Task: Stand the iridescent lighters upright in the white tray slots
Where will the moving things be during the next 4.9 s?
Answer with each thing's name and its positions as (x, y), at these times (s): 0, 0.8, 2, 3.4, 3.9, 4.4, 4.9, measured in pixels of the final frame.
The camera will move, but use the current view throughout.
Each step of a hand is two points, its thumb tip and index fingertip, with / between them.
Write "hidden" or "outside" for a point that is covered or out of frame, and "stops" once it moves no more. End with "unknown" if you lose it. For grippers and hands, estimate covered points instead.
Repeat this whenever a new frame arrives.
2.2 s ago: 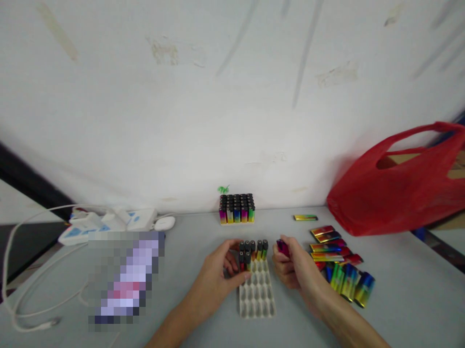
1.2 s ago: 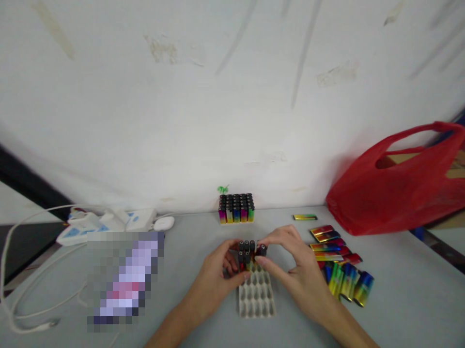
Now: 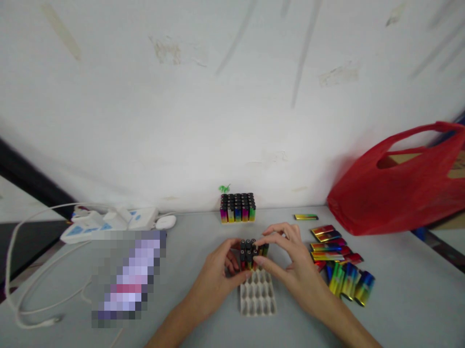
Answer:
green iridescent lighter: (306, 217) (306, 217) (279, 243) (306, 228) (303, 229) (302, 232) (299, 235)
right hand: (258, 255)/(255, 248) (293, 228)/(301, 214) (274, 242)/(274, 244) (291, 223)/(293, 240) (291, 224)/(293, 241) (297, 218)/(299, 244) (291, 220)/(295, 248)

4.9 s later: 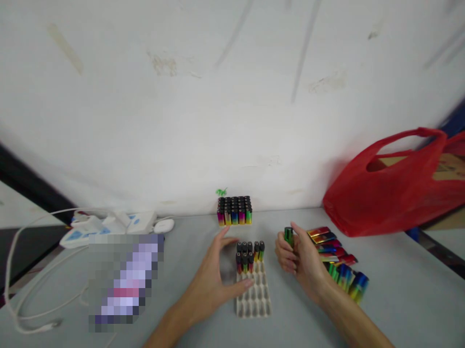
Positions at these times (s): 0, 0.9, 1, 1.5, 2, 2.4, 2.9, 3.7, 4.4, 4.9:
green iridescent lighter: (289, 238) (284, 244) (284, 245) (283, 244) (283, 244) (282, 247) (280, 241) (266, 256) (257, 262) (257, 262)
left hand: (247, 281)/(230, 230) (243, 275)/(236, 235) stops
right hand: (286, 223)/(290, 250) (277, 232)/(288, 257) (277, 233)/(287, 257) (277, 229)/(286, 256) (276, 231)/(286, 256) (275, 236)/(285, 258) (281, 225)/(270, 235) (265, 243)/(263, 241) (260, 255)/(257, 258) (277, 236)/(273, 236)

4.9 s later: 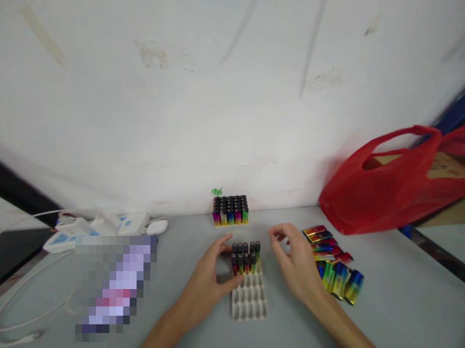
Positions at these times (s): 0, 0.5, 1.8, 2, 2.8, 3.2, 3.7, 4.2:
red and gold iridescent lighter: (315, 229) (315, 229) (267, 244) (268, 239) (275, 246) (276, 250) stops
right hand: (274, 236)/(269, 236) (283, 237)/(295, 224) (267, 249)/(262, 226) (264, 244)/(263, 242) (271, 229)/(275, 257) (267, 237)/(279, 261) (266, 240)/(277, 264) (267, 236)/(277, 262)

